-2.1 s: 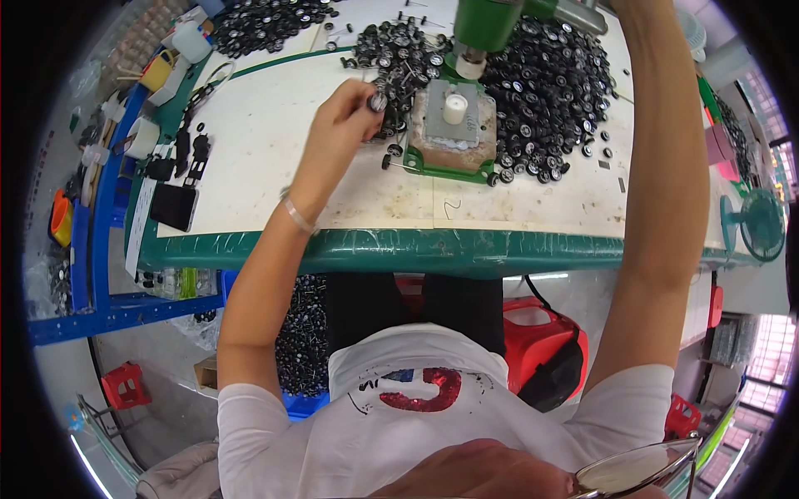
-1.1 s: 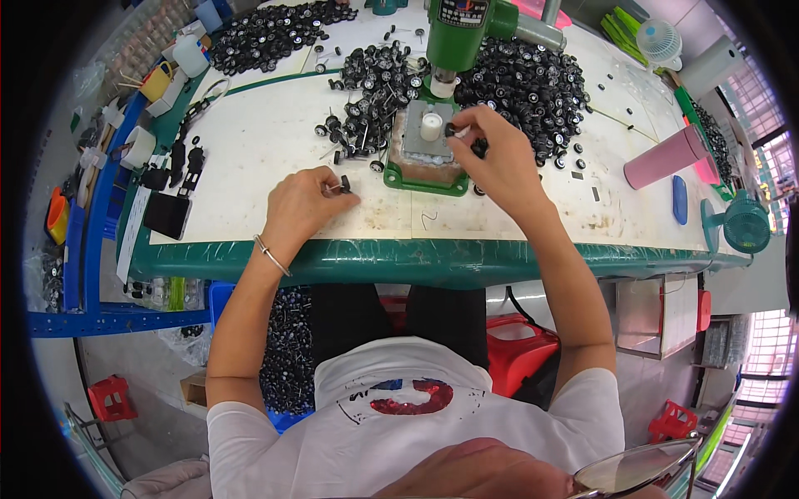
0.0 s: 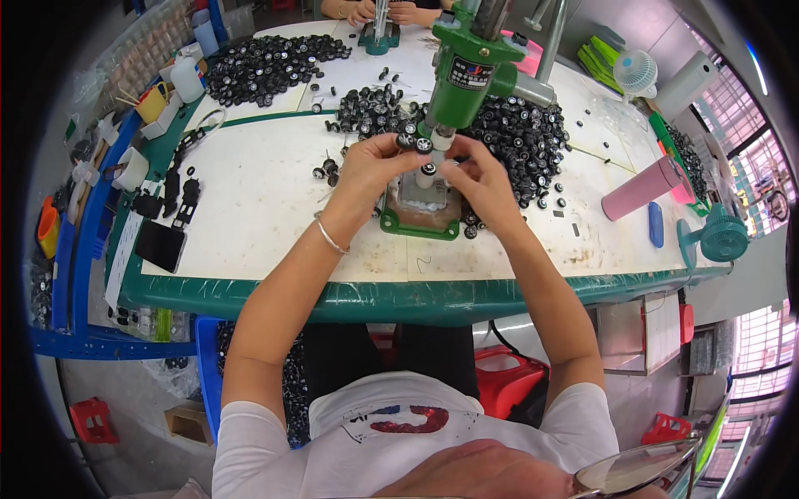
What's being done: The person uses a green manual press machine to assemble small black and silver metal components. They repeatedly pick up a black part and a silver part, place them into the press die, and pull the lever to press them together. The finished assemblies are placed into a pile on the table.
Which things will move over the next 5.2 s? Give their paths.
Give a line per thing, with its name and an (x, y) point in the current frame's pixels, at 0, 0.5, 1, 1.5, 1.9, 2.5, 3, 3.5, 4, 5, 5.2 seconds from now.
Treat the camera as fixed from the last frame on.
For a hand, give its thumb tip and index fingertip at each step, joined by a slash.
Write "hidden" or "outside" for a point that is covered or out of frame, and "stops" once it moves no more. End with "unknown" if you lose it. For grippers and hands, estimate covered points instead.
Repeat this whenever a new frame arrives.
metal press lever: (553, 40) (553, 40) (561, 51) (559, 59) (553, 65) hidden hidden hidden (552, 43) stops
black wheel pair on axle: (406, 141) (403, 147) (402, 150) (396, 155) (396, 159) (410, 150) (344, 212) (323, 188) (353, 164) (382, 163) (401, 159)
black wheel with silver axle: (423, 146) hidden hidden hidden hidden hidden (353, 206) (339, 183) (368, 159) (397, 156) (417, 152)
black wheel with silver axle: hidden hidden hidden hidden hidden hidden (371, 212) (371, 187) (396, 148) (426, 151) (442, 149)
small black wheel: hidden hidden hidden hidden hidden hidden hidden (473, 234) (478, 235) (430, 170) (430, 170)
left hand: (425, 157)/(421, 150) (440, 161)/(434, 155) (442, 160)/(439, 152) (438, 163)/(435, 156) (436, 166)/(434, 159) (443, 157)/(441, 148) (369, 216)/(367, 200) (367, 191)/(366, 185) (397, 160)/(396, 159) (423, 164)/(419, 158) (440, 163)/(437, 157)
right hand: (446, 167)/(449, 140) (584, 48)/(555, 38) outside outside outside unknown

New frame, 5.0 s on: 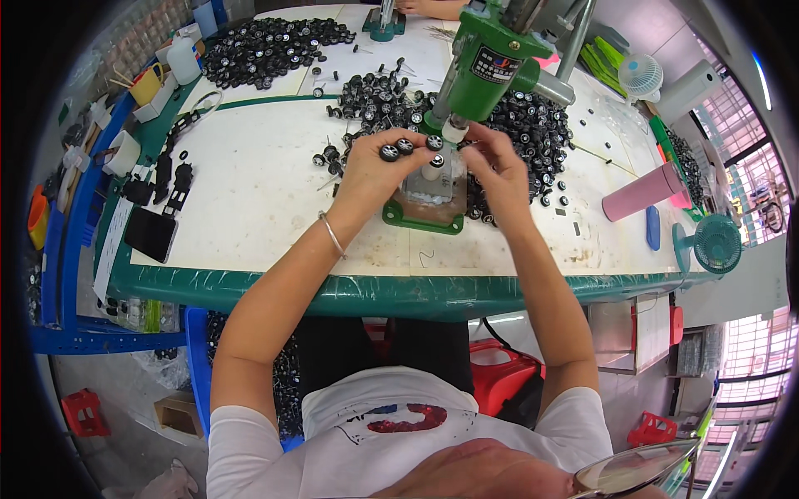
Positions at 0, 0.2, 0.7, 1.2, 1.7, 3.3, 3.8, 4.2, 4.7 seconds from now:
metal press lever: (577, 40) (577, 40) (577, 49) (579, 61) (587, 69) (577, 62) (577, 62) (577, 62) (583, 48)
black wheel pair on axle: (388, 152) (408, 149) (408, 147) (405, 150) (409, 152) (273, 189) (331, 156) (391, 138) (408, 136)
black wheel with silver axle: (404, 146) (425, 143) (424, 140) (422, 144) (426, 148) (293, 175) (352, 140) (419, 129) (434, 128)
black wheel with silver axle: (434, 142) (451, 141) hidden hidden hidden hidden hidden hidden hidden
black wheel with silver axle: hidden hidden hidden hidden hidden (312, 174) (378, 146) (435, 135) hidden
small black wheel: hidden hidden hidden hidden hidden (495, 205) (437, 160) stops
left hand: (432, 155)/(426, 149) (449, 156)/(445, 150) (452, 152)/(451, 145) (448, 154)/(446, 148) (454, 158)/(448, 138) (310, 182)/(311, 171) (381, 159)/(378, 137) (438, 153)/(438, 127) (451, 151)/(448, 124)
right hand: (466, 153)/(470, 127) (544, 111)/(538, 99) outside unknown

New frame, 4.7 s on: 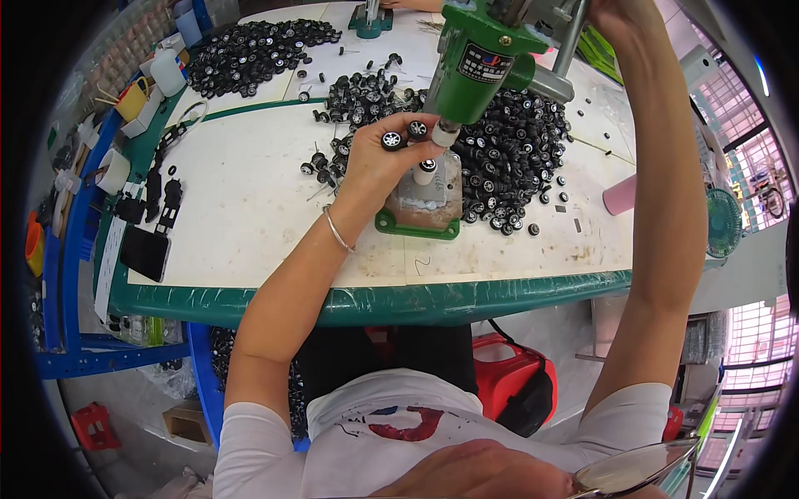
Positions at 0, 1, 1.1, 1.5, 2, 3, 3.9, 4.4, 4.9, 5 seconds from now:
metal press lever: (572, 37) (551, 66) (553, 67) (551, 34) (566, 43) (566, 43) (566, 43) (555, 30) (564, 53) (571, 63)
black wheel pair on axle: (391, 140) (392, 152) (402, 154) (324, 181) hidden hidden hidden hidden hidden hidden
black wheel with silver axle: (417, 130) (416, 136) (418, 141) (327, 151) hidden hidden hidden hidden hidden hidden
black wheel with silver axle: hidden hidden hidden hidden hidden (320, 183) (423, 141) (429, 145) hidden hidden
small black wheel: hidden hidden hidden hidden hidden (479, 207) (423, 166) stops
left hand: (436, 152)/(432, 124) (439, 162)/(436, 136) (441, 163)/(435, 142) (339, 116)/(356, 116) (222, 372)/(214, 350) (319, 184)/(321, 179) (422, 157)/(420, 147) (437, 154)/(438, 147) stops
right hand: outside (705, 27)/(670, 31) unknown

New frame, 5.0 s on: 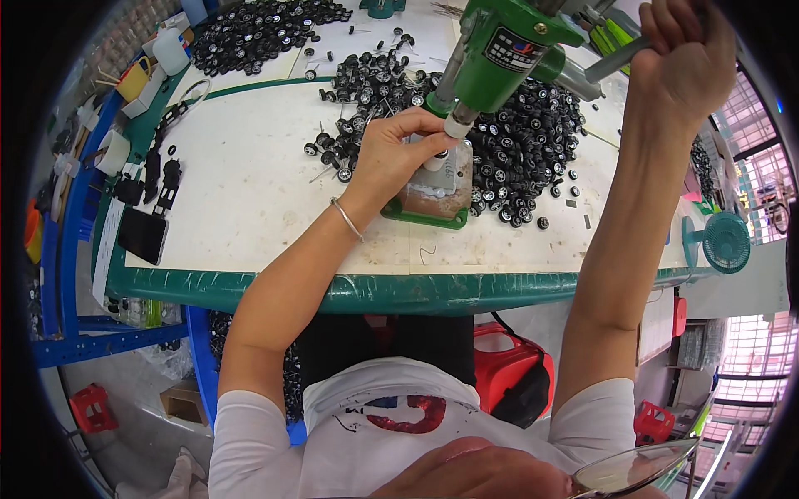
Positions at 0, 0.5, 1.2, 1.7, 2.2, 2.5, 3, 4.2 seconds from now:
metal press lever: (617, 59) (616, 64) (605, 45) (605, 45) (605, 45) (605, 45) (605, 45) (626, 76)
black wheel with silver axle: hidden hidden (353, 176) (342, 140) (366, 142) (378, 142) (413, 130) (411, 139)
black wheel with silver axle: hidden hidden hidden (392, 144) (407, 125) (421, 129) hidden hidden
small black wheel: hidden hidden hidden (480, 207) (441, 146) stops
left hand: (450, 144)/(452, 136) (445, 141)/(442, 121) (359, 180)/(359, 168) (380, 155)/(386, 138) (411, 137)/(409, 130) (418, 141)/(415, 131) (453, 135)/(452, 126) (447, 144)/(446, 135)

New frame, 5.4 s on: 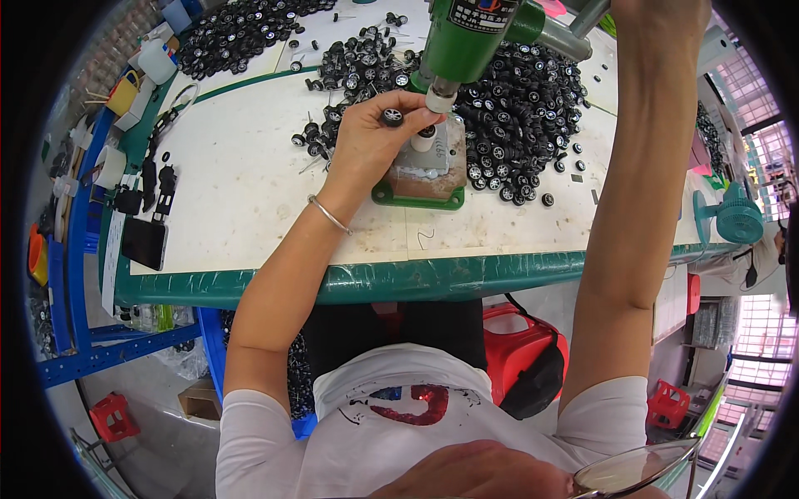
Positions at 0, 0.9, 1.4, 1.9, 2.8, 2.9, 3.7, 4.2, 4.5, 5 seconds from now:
metal press lever: hidden (601, 17) outside outside outside stops
black wheel with silver axle: (392, 117) (390, 120) (385, 123) (339, 94) (297, 161) (303, 157) (318, 164) (315, 160) (297, 151) (316, 128)
black wheel with silver axle: hidden hidden hidden hidden hidden hidden hidden (329, 150) (304, 139) (341, 123)
black wheel with silver axle: hidden hidden hidden hidden hidden hidden hidden hidden (337, 150) (365, 111)
small black wheel: hidden hidden hidden hidden hidden hidden hidden (458, 133) (430, 127) (427, 130)
left hand: (437, 118)/(434, 108) (433, 118)/(435, 109) (425, 116)/(424, 92) (362, 91)/(368, 82) (321, 160)/(319, 144) (327, 155)/(323, 137) (349, 162)/(344, 151) (353, 155)/(354, 153) (329, 132)/(341, 134) (367, 129)/(374, 100)

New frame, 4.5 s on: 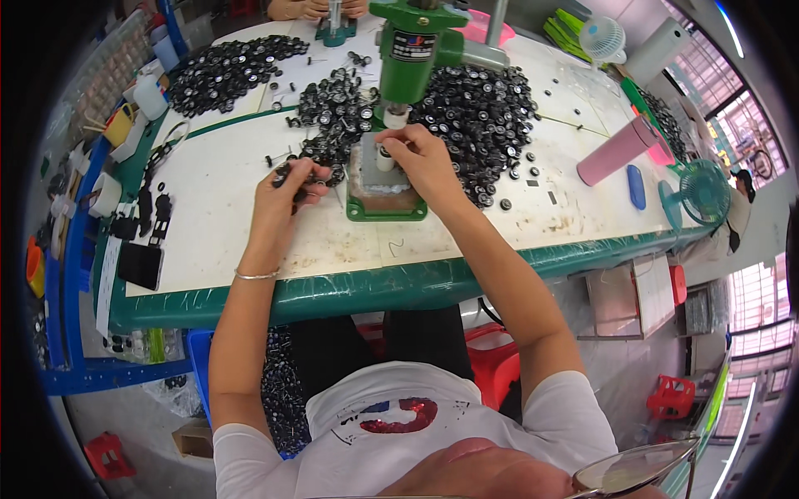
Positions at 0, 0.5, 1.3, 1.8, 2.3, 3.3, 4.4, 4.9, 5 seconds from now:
metal press lever: (497, 21) (497, 21) (504, 18) (496, 23) (489, 27) (509, 11) (498, 13) stops
black wheel with silver axle: (278, 181) (294, 158) (363, 143) (356, 147) (355, 150) (306, 136) (302, 187) (294, 183) (308, 167)
black wheel with silver axle: (283, 170) (314, 154) (369, 132) (361, 135) (362, 138) (317, 130) (313, 177) (305, 174) (319, 158)
black wheel with silver axle: (312, 178) (333, 142) hidden hidden hidden (329, 124) hidden (313, 167) (328, 151)
black wheel with silver axle: hidden hidden hidden hidden hidden hidden hidden (334, 157) (351, 144)
small black wheel: hidden hidden hidden hidden hidden hidden (433, 176) (384, 149) (387, 148)
left hand: (305, 163)/(314, 165) (336, 156)/(341, 133) (394, 139)/(397, 134) (391, 142)/(393, 136) (393, 142)/(393, 137) (342, 127)/(347, 130) (332, 179)/(332, 172) (328, 169)/(329, 159) (346, 156)/(344, 148)
right hand: (386, 144)/(380, 138) (425, 113)/(411, 121) outside outside outside outside (440, 178)/(439, 171) (389, 158)/(386, 145) (389, 157)/(386, 141)

